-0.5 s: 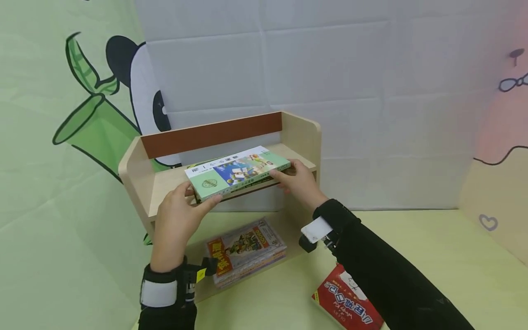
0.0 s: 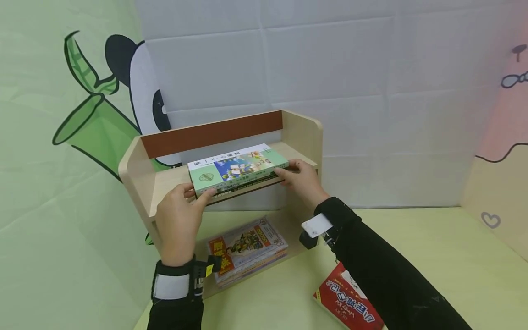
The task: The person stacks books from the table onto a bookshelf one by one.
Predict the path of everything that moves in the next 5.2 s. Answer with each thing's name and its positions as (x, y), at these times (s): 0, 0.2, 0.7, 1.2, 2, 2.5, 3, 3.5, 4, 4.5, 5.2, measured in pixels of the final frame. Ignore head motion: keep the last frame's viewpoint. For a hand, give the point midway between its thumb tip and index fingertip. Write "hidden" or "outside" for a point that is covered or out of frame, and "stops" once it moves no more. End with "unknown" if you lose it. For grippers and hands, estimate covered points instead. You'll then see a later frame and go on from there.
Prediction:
red Wimpy Kid book: (352, 294) (352, 294) (352, 294) (352, 294) (352, 294) (361, 289) (356, 290) (354, 291) (355, 292) (354, 286) (322, 259)
left hand: (197, 189) (196, 191) (196, 193) (213, 213) (311, 285) (299, 290) unknown
right hand: (271, 167) (271, 167) (274, 167) (320, 186) (370, 250) (368, 258) (364, 268) (363, 273) (363, 277) (362, 265) (345, 233)

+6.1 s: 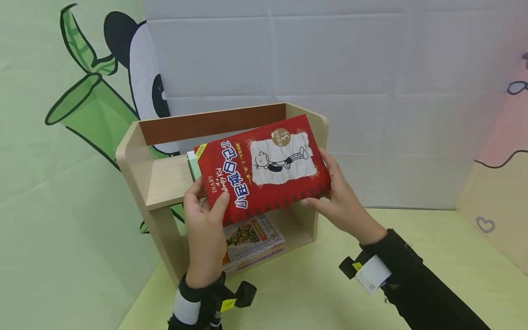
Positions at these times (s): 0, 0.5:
red Wimpy Kid book: (262, 168) (247, 150)
left hand: (208, 183) (211, 166)
right hand: (303, 175) (284, 156)

